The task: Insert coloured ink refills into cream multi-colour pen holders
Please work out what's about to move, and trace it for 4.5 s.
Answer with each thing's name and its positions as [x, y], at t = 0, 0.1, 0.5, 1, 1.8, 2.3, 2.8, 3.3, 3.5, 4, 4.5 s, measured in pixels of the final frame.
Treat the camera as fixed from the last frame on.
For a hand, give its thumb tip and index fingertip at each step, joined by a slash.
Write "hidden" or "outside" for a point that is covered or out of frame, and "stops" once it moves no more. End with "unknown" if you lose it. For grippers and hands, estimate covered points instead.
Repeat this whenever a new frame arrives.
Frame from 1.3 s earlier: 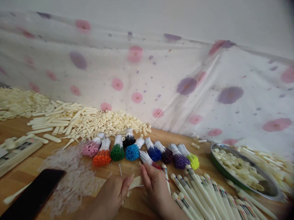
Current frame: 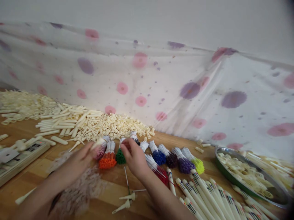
cream multi-colour pen holder: hidden hidden [78, 144] [79, 160] [122, 170] [125, 173] [126, 174] stops
pink ink refill: hidden hidden hidden [91, 148] [150, 170] [136, 180] [135, 179] [136, 179] [136, 179] [135, 179] [133, 174]
right hand: [121, 145]/[119, 147] [109, 147]/[108, 147] [91, 154]/[93, 152] [86, 158]/[85, 160] [173, 174]/[172, 172] [147, 194]/[143, 189] [142, 188]/[138, 187] [145, 187]/[140, 186] [146, 188]/[142, 186] [142, 186]/[138, 185] [134, 174]/[133, 175]

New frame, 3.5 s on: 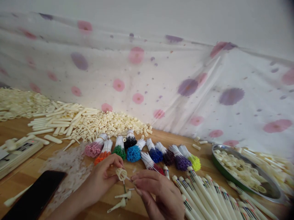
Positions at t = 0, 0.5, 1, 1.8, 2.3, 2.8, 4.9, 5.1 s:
cream multi-colour pen holder: [121, 174] [121, 174] [121, 175] [123, 182] [120, 180] [122, 177] hidden hidden
teal-tipped metal tweezers: [153, 208] [153, 208] [153, 208] [153, 208] [154, 205] [155, 185] [147, 190] [146, 191]
left hand: [122, 172]/[120, 171] [122, 173]/[121, 171] [128, 180]/[122, 176] [127, 192]/[125, 184] [124, 184]/[126, 178] [124, 180]/[126, 175] unknown
right hand: [140, 188]/[135, 187] [136, 187]/[131, 186] [129, 173]/[128, 174] [132, 175]/[128, 179] [158, 213]/[154, 200] [159, 190]/[153, 183] [151, 194]/[145, 192] [153, 195]/[147, 191]

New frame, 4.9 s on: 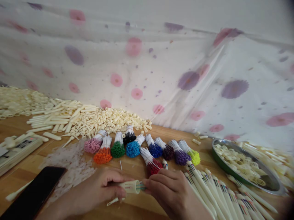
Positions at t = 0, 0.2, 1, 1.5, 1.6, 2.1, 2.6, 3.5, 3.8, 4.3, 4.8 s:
cream multi-colour pen holder: hidden hidden [128, 188] [129, 188] [129, 188] [92, 151] [88, 156] [106, 156] [115, 164] [110, 162] [119, 166]
orange ink refill: hidden hidden hidden hidden hidden hidden hidden [138, 165] [140, 184] [132, 168] [151, 153]
teal-tipped metal tweezers: [143, 186] [143, 187] [143, 191] [144, 191] [144, 190] hidden hidden [138, 206] stops
right hand: [148, 188]/[143, 187] [150, 190]/[144, 186] [148, 193]/[144, 188] [151, 194]/[145, 190] [152, 194]/[145, 188] [137, 206]/[137, 198] [108, 157]/[112, 153] [143, 172]/[144, 178] [148, 193]/[152, 196] [139, 166]/[132, 172] [165, 151]/[162, 154]

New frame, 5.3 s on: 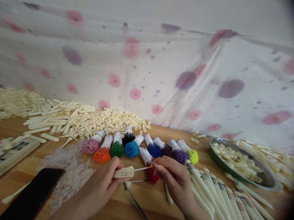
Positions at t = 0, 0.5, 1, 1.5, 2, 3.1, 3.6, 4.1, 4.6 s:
cream multi-colour pen holder: [123, 173] [124, 174] [125, 177] [124, 178] [125, 178] [118, 172] [117, 172] [117, 173] [124, 172]
orange ink refill: [143, 169] [145, 170] [139, 177] [129, 178] [128, 179] hidden hidden hidden hidden
teal-tipped metal tweezers: [137, 206] [137, 206] [137, 206] [137, 206] [137, 206] [151, 182] [137, 185] [137, 184] [144, 179]
left hand: [124, 174]/[123, 174] [124, 176]/[124, 176] [125, 179]/[125, 179] [124, 179]/[125, 180] [123, 178]/[124, 180] [119, 168]/[117, 168] [116, 165]/[114, 167] [116, 167]/[115, 169] [121, 172]/[127, 166]
right hand: [156, 164]/[151, 168] [157, 166]/[151, 171] [145, 175]/[140, 177] [136, 182]/[133, 179] [137, 181]/[133, 181] [149, 184]/[146, 181] [138, 184]/[136, 188] [139, 184]/[136, 191] [149, 176]/[146, 186]

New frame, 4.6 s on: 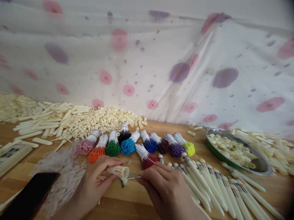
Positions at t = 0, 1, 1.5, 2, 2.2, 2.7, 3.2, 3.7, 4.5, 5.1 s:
cream multi-colour pen holder: [118, 171] [113, 177] [114, 178] [99, 159] [91, 149] [97, 149] [104, 157] [113, 166] [117, 172] [119, 174]
green ink refill: hidden hidden hidden hidden hidden hidden hidden [136, 173] [133, 176] [132, 179]
teal-tipped metal tweezers: [135, 177] [129, 181] [125, 185] [135, 181] [127, 190] [131, 201] stops
left hand: [116, 171]/[121, 165] [115, 173]/[113, 172] [116, 173]/[114, 173] [103, 158]/[99, 158] [99, 149]/[92, 150] [103, 149]/[97, 153] unknown
right hand: [141, 174]/[139, 183] [139, 182]/[135, 186] [137, 184]/[131, 194] [136, 183]/[136, 183] [134, 195]/[132, 188] [113, 146]/[117, 145] [113, 154]/[116, 154] [148, 170]/[157, 179] [141, 174]/[152, 184] [135, 178]/[146, 187]

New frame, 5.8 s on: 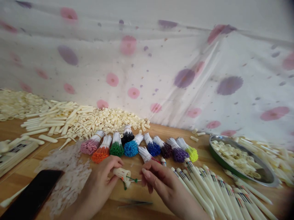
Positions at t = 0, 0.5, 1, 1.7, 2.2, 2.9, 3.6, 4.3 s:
cream multi-colour pen holder: [122, 174] [121, 172] [121, 172] [122, 174] [122, 175] [104, 152] [110, 155] [117, 164]
green ink refill: [134, 180] [131, 176] [128, 174] [125, 176] hidden hidden hidden hidden
left hand: [114, 174]/[122, 171] [114, 170]/[119, 168] [114, 171]/[120, 169] [115, 170]/[122, 169] [115, 170]/[122, 168] [111, 153]/[104, 155] [117, 157]/[110, 161] [111, 163]/[116, 162]
right hand: [142, 172]/[141, 181] [136, 178]/[131, 179] [135, 182]/[129, 177] [131, 179]/[125, 177] [125, 184]/[116, 180] [135, 152]/[136, 156] [126, 137]/[127, 134] [155, 167]/[154, 173]

